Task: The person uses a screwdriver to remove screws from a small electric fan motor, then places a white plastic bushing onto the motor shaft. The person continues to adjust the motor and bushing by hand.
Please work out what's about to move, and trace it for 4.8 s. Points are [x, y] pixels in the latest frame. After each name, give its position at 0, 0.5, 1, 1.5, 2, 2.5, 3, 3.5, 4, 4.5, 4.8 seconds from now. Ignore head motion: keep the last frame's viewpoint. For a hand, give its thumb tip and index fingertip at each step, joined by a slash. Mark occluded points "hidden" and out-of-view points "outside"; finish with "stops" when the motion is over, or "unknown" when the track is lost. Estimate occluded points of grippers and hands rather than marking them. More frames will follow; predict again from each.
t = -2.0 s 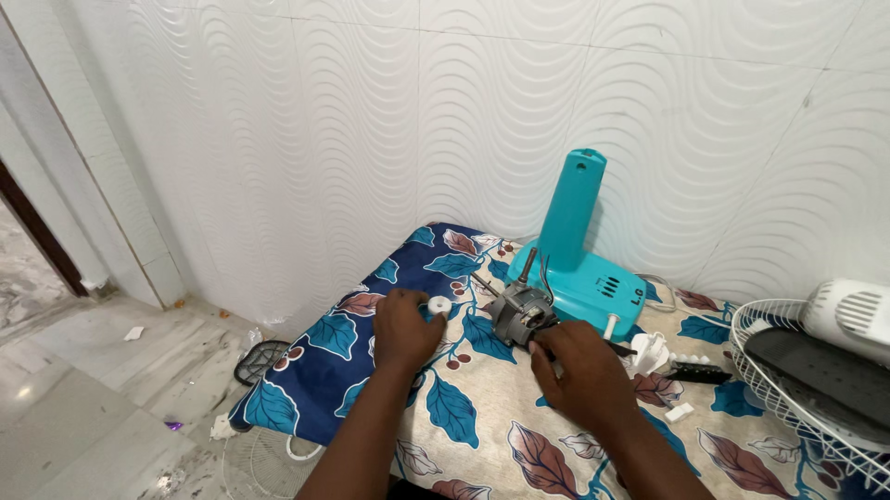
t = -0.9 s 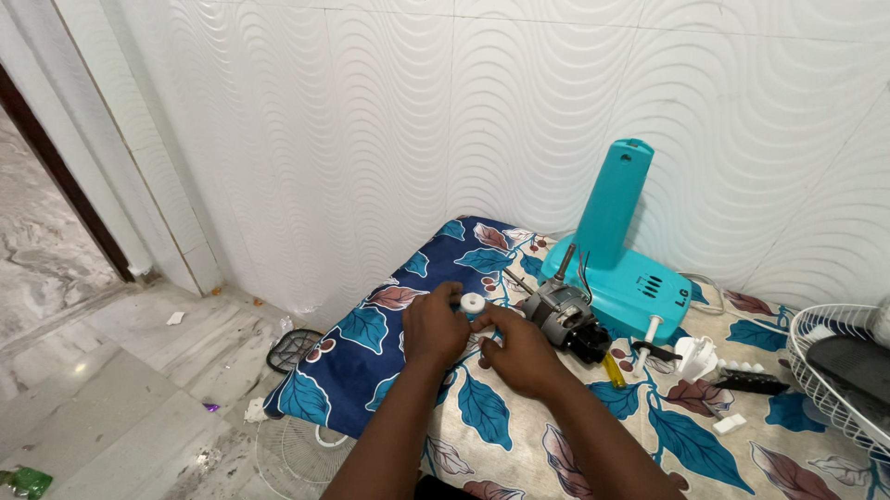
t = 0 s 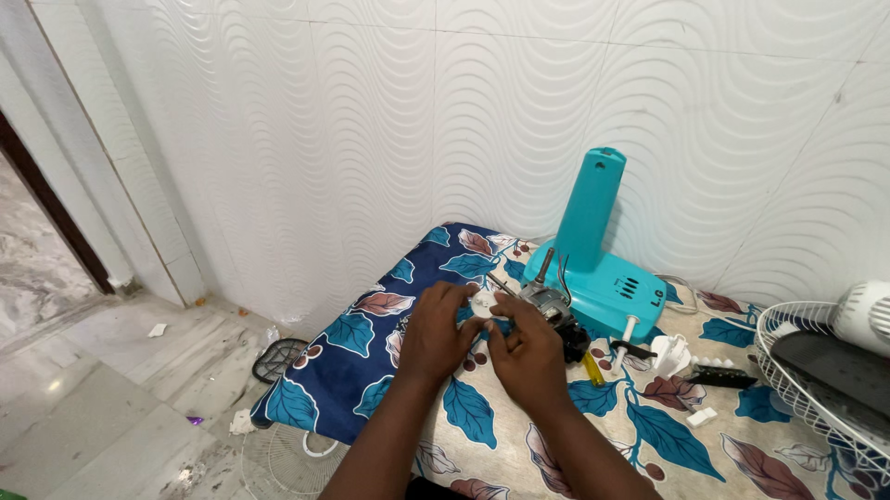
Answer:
white plastic bushing: [483, 301] [500, 312] [516, 331] [552, 316] [568, 333] [579, 332] [574, 338] [561, 328] [551, 333] [537, 338] [536, 338]
small electric fan motor: [552, 314] [544, 314] [543, 311] [545, 314] [553, 316] [551, 321] [551, 319] [549, 322] [543, 320] [531, 314] [528, 314]
left hand: [483, 322]/[474, 290] [503, 335]/[491, 297] [509, 347]/[514, 308] [540, 332]/[544, 294] [557, 348]/[551, 312] [566, 365]/[554, 311] [569, 364]/[552, 311] [555, 363]/[548, 302] [554, 361]/[553, 304] [494, 318]/[500, 275] [408, 298]/[408, 285]
right hand: [490, 327]/[498, 294] [528, 353]/[526, 334] [525, 351]/[526, 325] [558, 338]/[567, 307] [557, 350]/[572, 318] [570, 341]/[579, 321] [561, 345]/[572, 327] [594, 333]/[578, 322] [549, 350]/[561, 327] [527, 364]/[547, 329] [527, 362]/[545, 328]

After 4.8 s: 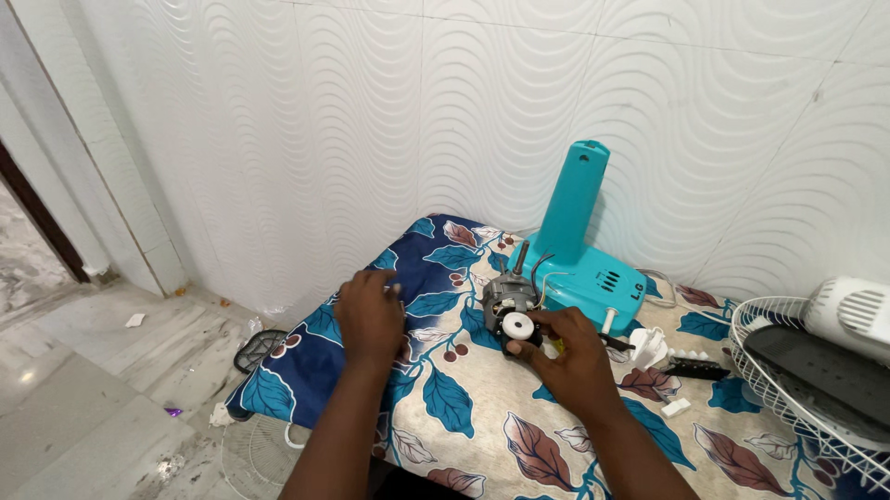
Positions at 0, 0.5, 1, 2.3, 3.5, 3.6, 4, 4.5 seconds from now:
left hand: [392, 286]/[393, 273] [382, 299]/[381, 295] [387, 302]/[383, 302] [409, 286]/[399, 295] [492, 316]/[496, 309] [493, 317]/[496, 310] [498, 320]/[489, 296] [505, 325]/[498, 303]

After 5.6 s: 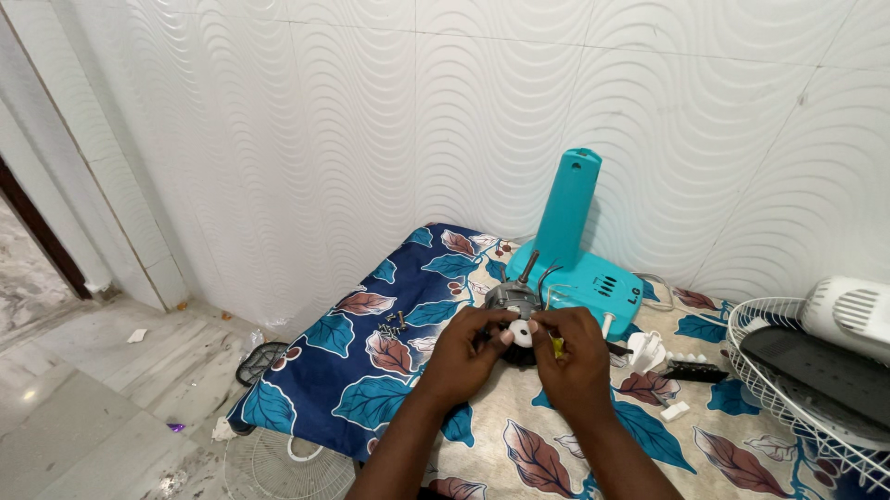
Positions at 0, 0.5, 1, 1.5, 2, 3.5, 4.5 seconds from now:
yellow-handled screwdriver: [558, 346] hidden hidden hidden hidden [556, 340] [574, 318]
right hand: [531, 327]/[537, 318] [531, 333]/[533, 323] [529, 338]/[530, 326] [530, 346]/[525, 325] [520, 345]/[527, 322] [553, 352]/[563, 327] [563, 321]/[566, 311]

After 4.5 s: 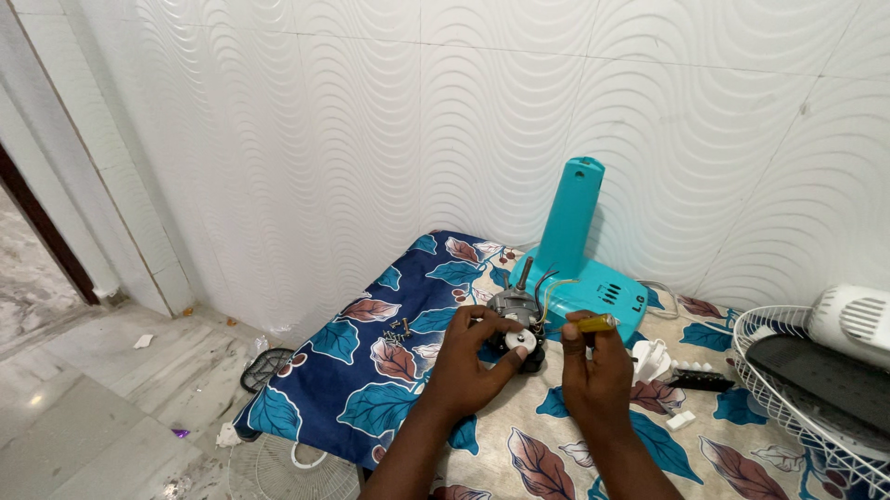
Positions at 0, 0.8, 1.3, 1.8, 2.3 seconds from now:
yellow-handled screwdriver: [578, 326] [558, 324] [559, 306] [552, 297] [549, 295]
right hand: [567, 329]/[571, 320] [551, 325]/[552, 316] [549, 310]/[545, 301] [542, 303]/[538, 296] [538, 303]/[536, 297]

